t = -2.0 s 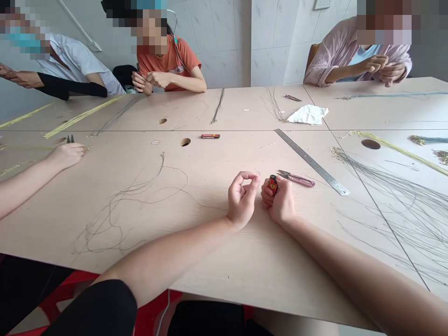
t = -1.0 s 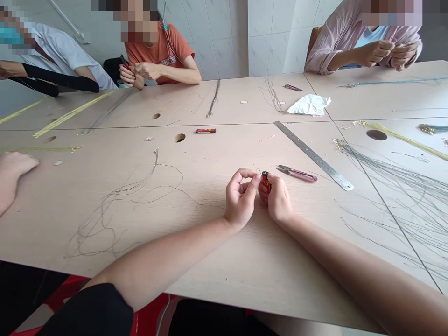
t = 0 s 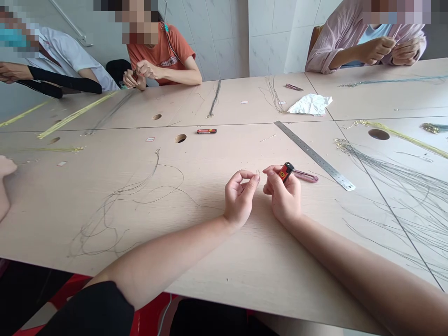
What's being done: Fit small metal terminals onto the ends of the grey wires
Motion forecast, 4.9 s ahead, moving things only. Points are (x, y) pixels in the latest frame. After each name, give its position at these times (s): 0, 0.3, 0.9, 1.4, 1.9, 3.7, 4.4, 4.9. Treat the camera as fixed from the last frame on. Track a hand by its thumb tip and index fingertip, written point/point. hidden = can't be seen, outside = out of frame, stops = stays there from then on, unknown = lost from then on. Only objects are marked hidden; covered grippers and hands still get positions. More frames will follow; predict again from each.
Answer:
red and black lighter: (284, 173) (281, 176) (266, 173) (267, 183) stops
left hand: (260, 175)/(254, 183) (261, 175)/(255, 183) (253, 172)/(249, 181) (256, 175)/(250, 187) (259, 176)/(250, 191) (271, 194)/(262, 183) (277, 210)/(276, 200) (168, 164)/(173, 163)

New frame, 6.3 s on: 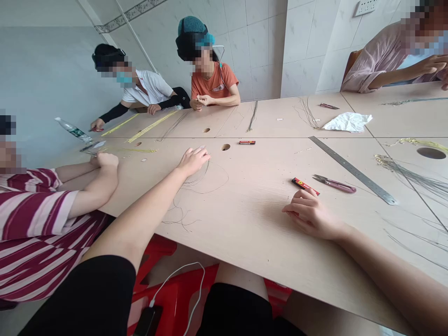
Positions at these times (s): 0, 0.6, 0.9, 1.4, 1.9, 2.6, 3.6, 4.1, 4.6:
red and black lighter: (305, 187) (305, 187) (305, 187) (305, 187) (305, 187) (305, 187) (305, 187) (303, 185) (315, 189)
thin grey wire: hidden hidden (225, 155) (287, 180) (297, 188) (297, 187) (296, 189) (294, 188) (288, 181)
left hand: (202, 159)/(207, 163) (218, 163)/(224, 169) (221, 156)/(223, 161) (295, 175)/(285, 178) (302, 188)/(291, 192) (299, 190)/(291, 184) (298, 191)/(295, 194) (295, 189)/(290, 195) (291, 182)/(285, 188)
right hand: (292, 212)/(285, 215) (290, 211)/(284, 214) (290, 210)/(285, 214) (307, 184)/(300, 183) (299, 192)/(297, 198) (303, 186)/(309, 197) (299, 186)/(303, 197) (300, 184)/(300, 186) (309, 179)/(315, 192)

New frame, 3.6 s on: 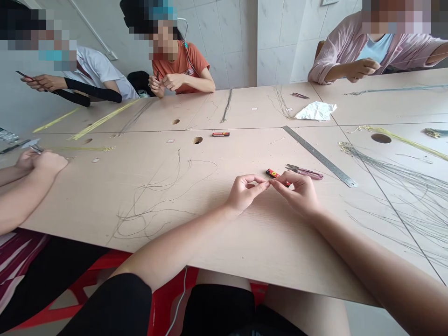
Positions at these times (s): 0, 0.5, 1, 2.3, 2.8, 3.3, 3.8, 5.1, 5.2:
red and black lighter: (277, 177) (277, 177) (287, 181) (280, 180) (280, 180) (280, 182) (278, 183) hidden hidden
thin grey wire: (270, 182) (267, 181) (261, 174) (258, 172) (258, 173) (262, 175) (266, 176) (264, 176) (261, 175)
left hand: (271, 184)/(269, 187) (268, 182)/(264, 188) (264, 175)/(258, 182) (261, 173)/(254, 181) (261, 174)/(254, 182) (264, 175)/(258, 185) (269, 177)/(264, 187) (266, 178)/(260, 187) (263, 176)/(257, 186)
right hand: (271, 179)/(276, 190) (274, 176)/(274, 177) (282, 171)/(287, 184) (271, 180)/(278, 178) (272, 182)/(274, 181) (277, 167)/(280, 187) (274, 181)/(283, 190) unknown

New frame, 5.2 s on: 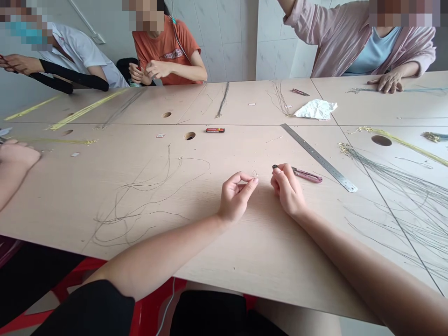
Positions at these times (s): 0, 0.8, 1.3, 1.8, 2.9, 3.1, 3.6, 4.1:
pink thread snips: (305, 175) (301, 171) (300, 165) (272, 184) (273, 185) (273, 184) (285, 178) (301, 167)
thin grey wire: (257, 177) (253, 177) (261, 185) (262, 186) (263, 188) (263, 187) (260, 182) (259, 180)
left hand: (259, 179)/(252, 189) (255, 178)/(248, 186) (261, 185)/(254, 190) (264, 187)/(256, 192) (265, 188)/(258, 192) (264, 187)/(257, 192) (261, 182)/(255, 188) (259, 182)/(253, 190)

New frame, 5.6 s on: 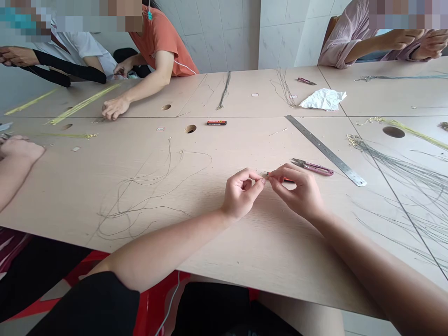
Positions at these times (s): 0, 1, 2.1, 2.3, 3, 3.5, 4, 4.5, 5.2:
red and black lighter: (281, 178) (289, 173) (283, 173) (283, 173) (282, 172) (298, 164) (299, 167) (278, 168) (283, 171)
thin grey wire: (265, 178) (257, 161) (275, 167) (275, 167) (276, 167) (276, 167) (275, 166) (275, 168) (277, 170)
left hand: (267, 179)/(261, 187) (260, 163)/(252, 172) (278, 169)/(270, 178) (278, 170)/(270, 178) (278, 169)/(271, 178) (279, 168)/(270, 179) (279, 168)/(269, 177) (278, 168)/(268, 176) (281, 170)/(270, 179)
right hand: (274, 180)/(271, 186) (286, 159)/(288, 179) (282, 170)/(288, 183) (281, 170)/(289, 183) (281, 169)/(289, 183) (286, 162)/(279, 170) (282, 161)/(281, 171) (278, 170)/(276, 172) (279, 168)/(277, 173)

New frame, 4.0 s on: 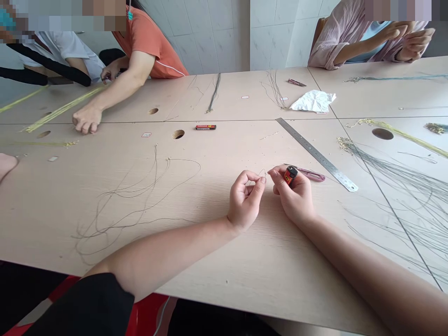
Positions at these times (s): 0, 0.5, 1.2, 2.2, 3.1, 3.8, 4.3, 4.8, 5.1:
red and black lighter: (289, 175) (269, 174) (274, 179) stops
thin grey wire: (265, 175) (264, 178) (267, 179) (269, 182) (269, 183) outside (397, 127) (367, 136) (355, 139)
left hand: (268, 178)/(259, 187) (267, 178)/(258, 186) (270, 180)/(260, 189) (269, 181)/(262, 192) (265, 184)/(262, 190) (307, 320)/outside (290, 247)/(314, 237) (291, 244)/(305, 233) (291, 238)/(300, 224)
right hand: (272, 170)/(272, 179) (269, 177)/(267, 179) (269, 178)/(267, 182) (275, 179)/(271, 183) (274, 179)/(272, 182) outside unknown

